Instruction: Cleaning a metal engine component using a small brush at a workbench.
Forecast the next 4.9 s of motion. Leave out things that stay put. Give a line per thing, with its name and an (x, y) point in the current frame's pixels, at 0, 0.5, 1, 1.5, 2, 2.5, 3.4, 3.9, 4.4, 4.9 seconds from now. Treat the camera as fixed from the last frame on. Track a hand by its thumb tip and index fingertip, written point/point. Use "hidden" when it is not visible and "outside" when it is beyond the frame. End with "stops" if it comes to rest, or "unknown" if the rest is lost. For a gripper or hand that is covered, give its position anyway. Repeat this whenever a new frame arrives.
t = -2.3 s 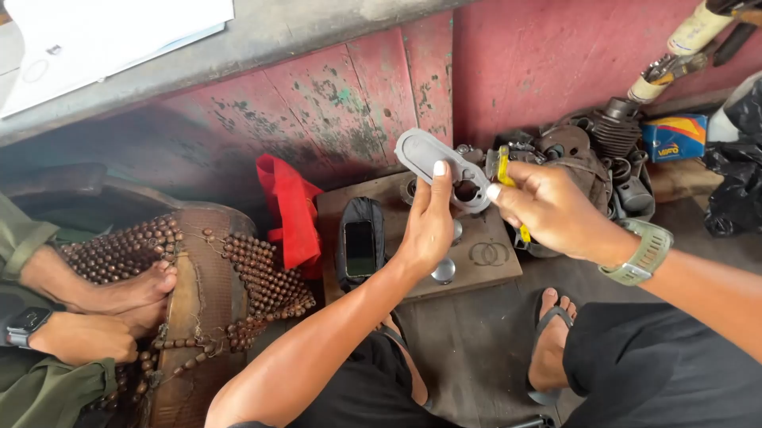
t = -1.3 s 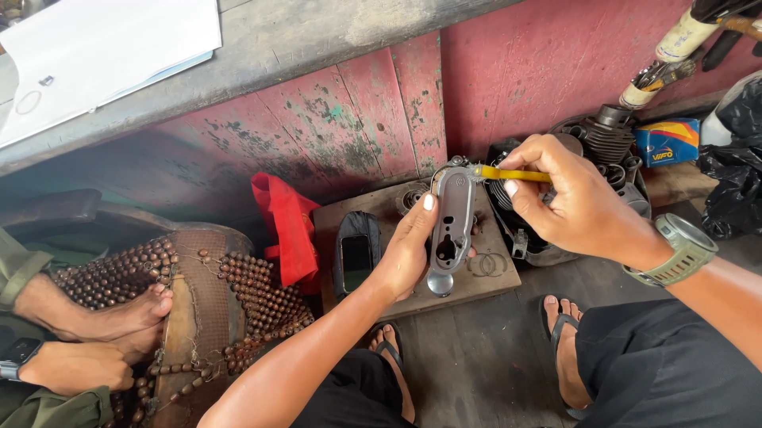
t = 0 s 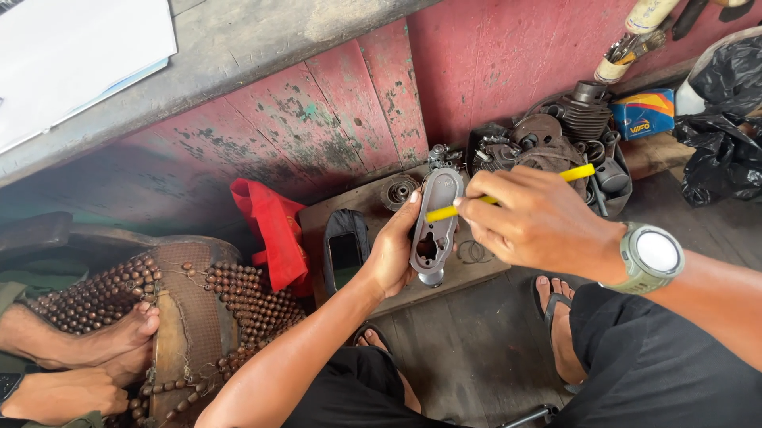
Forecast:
small yellow brush: (510, 194) (522, 180) (536, 168) (524, 193) (532, 182) (543, 182) (534, 202) (545, 193) (542, 202) (539, 211)
left hand: (417, 191)/(452, 199) (420, 197)/(454, 199) (424, 196)/(457, 200) (425, 193)/(463, 200) (429, 195)/(463, 192) (430, 195)/(461, 186) (431, 194)/(461, 188) (428, 191)/(457, 181) (429, 193)/(456, 180) (421, 191)/(449, 176)
right hand: (468, 212)/(464, 208) (472, 197)/(478, 199) (488, 181)/(490, 186) (482, 212)/(478, 206) (483, 199)/(492, 203) (496, 187)/(501, 192) (492, 203)/(498, 206) (509, 186)/(514, 193) (502, 188)/(510, 197) (508, 196)/(513, 206)

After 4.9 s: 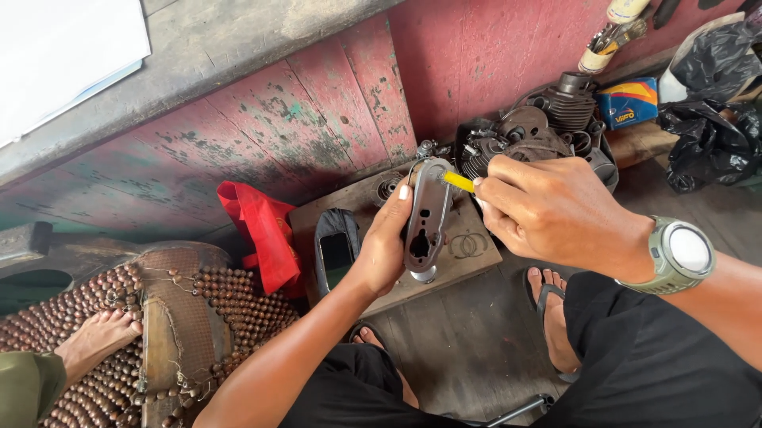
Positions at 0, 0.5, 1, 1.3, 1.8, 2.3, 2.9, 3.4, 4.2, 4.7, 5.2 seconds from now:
small yellow brush: (524, 203) (525, 202) (526, 200) (527, 200) (518, 213) (524, 200) (526, 198) (525, 202) (526, 178) (515, 177) (520, 142)
right hand: (493, 189)/(498, 200) (492, 187)/(497, 198) (493, 184)/(500, 196) (492, 185)/(499, 197) (483, 198)/(487, 207) (488, 185)/(498, 200) (488, 184)/(496, 196) (477, 198)/(489, 203) (484, 201)/(480, 194) (483, 201)/(474, 206) (517, 171)/(486, 181)

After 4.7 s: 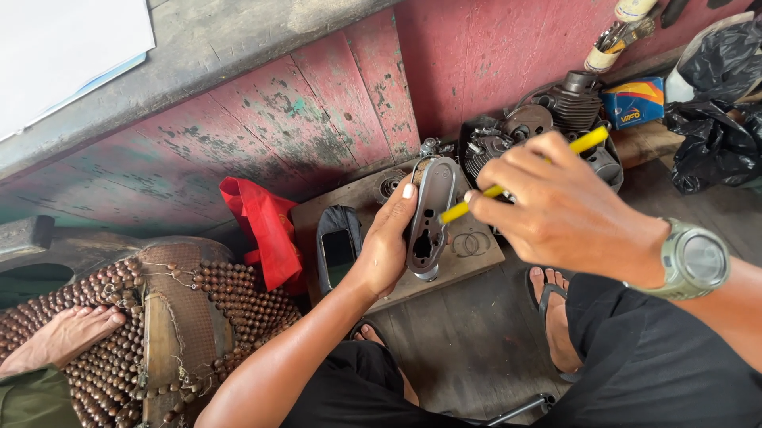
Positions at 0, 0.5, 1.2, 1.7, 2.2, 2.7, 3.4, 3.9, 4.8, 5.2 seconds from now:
small yellow brush: (523, 176) (530, 140) (506, 149) (514, 137) (486, 175) (478, 186) (491, 218) (503, 209) (536, 161) (537, 168)
left hand: (412, 186)/(436, 165) (418, 190)/(444, 170) (418, 190)/(439, 172) (423, 191)/(450, 180) (423, 192)/(450, 182) (423, 191)/(448, 184) (415, 190)/(451, 192) (411, 183)/(449, 191) (416, 187)/(457, 205) (416, 189)/(457, 201)
right hand: (490, 200)/(481, 205) (525, 170)/(493, 179) (489, 180)/(477, 195) (486, 175)/(484, 189) (478, 221)/(464, 227) (469, 229)/(460, 236) (455, 242)/(453, 247) (462, 232)/(457, 239) (487, 174)/(481, 183) (487, 176)/(492, 186)

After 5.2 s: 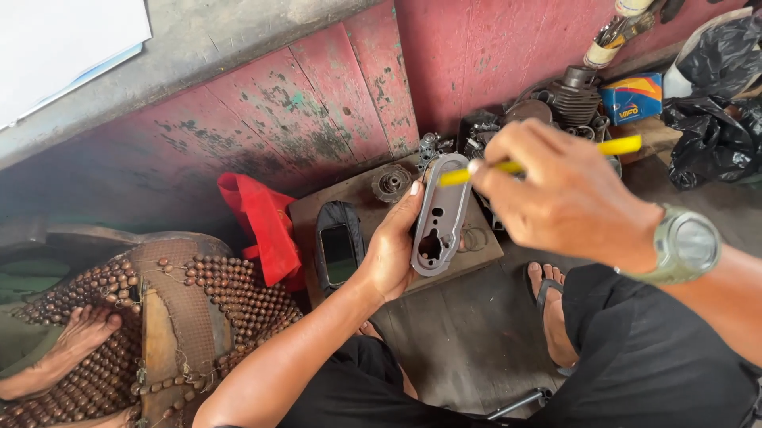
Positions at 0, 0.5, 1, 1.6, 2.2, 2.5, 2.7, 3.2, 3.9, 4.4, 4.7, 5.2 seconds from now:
oval grey metal engine component: (441, 214) (438, 212) (438, 213) (434, 212) (432, 209) (434, 211) (439, 215) (438, 212) (437, 211) (432, 195) (432, 190) (440, 187)
small yellow brush: (539, 162) (522, 206) (543, 166) (519, 201) (508, 216) (510, 210) (522, 179) (507, 210) (509, 210) (501, 179) (480, 184) (474, 181)
left hand: (417, 183)/(458, 196) (418, 182)/(453, 174) (414, 182)/(452, 189) (410, 183)/(448, 191) (406, 178)/(446, 187) (410, 181)/(450, 180) (417, 184)/(453, 187) (417, 180)/(449, 163) (417, 181)/(446, 162) (408, 180)/(425, 154) (407, 186)/(423, 155) (364, 249)/(346, 227)
right hand: (488, 170)/(494, 180) (471, 219)/(467, 215) (488, 166)/(492, 175) (469, 201)/(477, 204) (470, 222)/(463, 219) (462, 215)/(478, 217) (483, 177)/(486, 179) (458, 213)/(477, 219) (463, 207)/(487, 216) (468, 185)/(491, 193) (433, 231)/(457, 176) (449, 213)/(464, 174)

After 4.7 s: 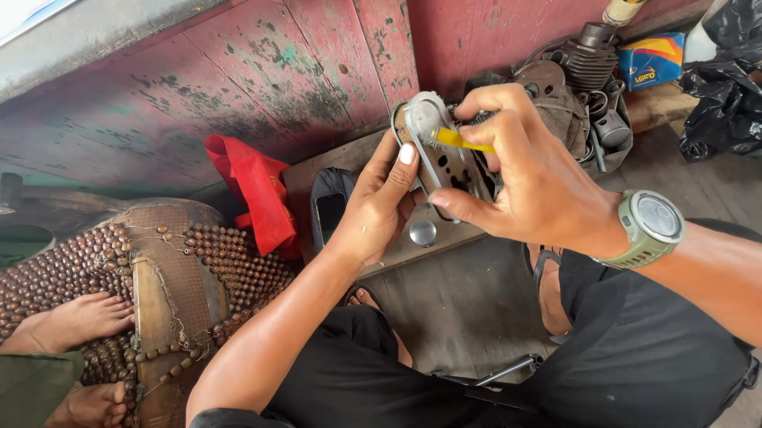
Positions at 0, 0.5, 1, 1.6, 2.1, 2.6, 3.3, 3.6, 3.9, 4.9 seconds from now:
oval grey metal engine component: (439, 155) (447, 152) (436, 151) (438, 161) (446, 150) (427, 170) (420, 192) (423, 194) (427, 195) (431, 194)
small yellow brush: (494, 149) (485, 146) (482, 147) (494, 166) (508, 154) (486, 176) (491, 175) (503, 170) (505, 158) (505, 158)
left hand: (412, 150)/(430, 115) (362, 218)/(343, 194) (332, 166)/(343, 147) (397, 188)/(391, 195) (363, 180)/(343, 156) (388, 177)/(423, 160) (387, 166)/(441, 151) (390, 163)/(437, 154) (393, 158)/(451, 155) (399, 150)/(460, 158)
right hand: (439, 200)/(469, 139) (455, 181)/(474, 138) (447, 183)/(468, 134) (451, 202)/(473, 153) (466, 190)/(490, 140) (441, 214)/(465, 159) (450, 185)/(472, 195) (450, 183)/(484, 194) (451, 179)/(478, 184) (455, 176)/(471, 178)

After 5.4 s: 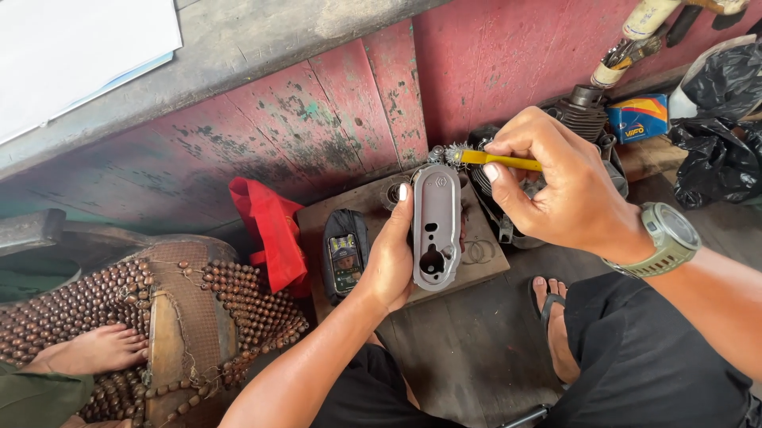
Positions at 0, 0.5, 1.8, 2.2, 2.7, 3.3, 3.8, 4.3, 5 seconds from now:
oval grey metal engine component: (436, 227) (427, 221) (428, 222) (429, 223) (421, 217) (429, 221) (428, 222) (411, 213) (415, 216)
small yellow brush: (524, 164) (504, 181) (498, 183) (496, 181) (487, 209) (494, 179) (498, 196) (485, 217) (479, 229)
left hand: (405, 186)/(462, 206) (393, 181)/(452, 208) (397, 185)/(450, 208) (399, 186)/(448, 202) (396, 189)/(428, 198) (401, 195)/(447, 200) (401, 195)/(442, 196) (383, 188)/(428, 195) (387, 187)/(423, 214)
right hand: (495, 164)/(497, 153) (476, 189)/(478, 177) (472, 191)/(481, 186) (471, 198)/(483, 191) (467, 224)/(480, 219) (474, 196)/(494, 193) (476, 202)/(481, 200) (467, 232)/(474, 224) (464, 246)/(472, 237)

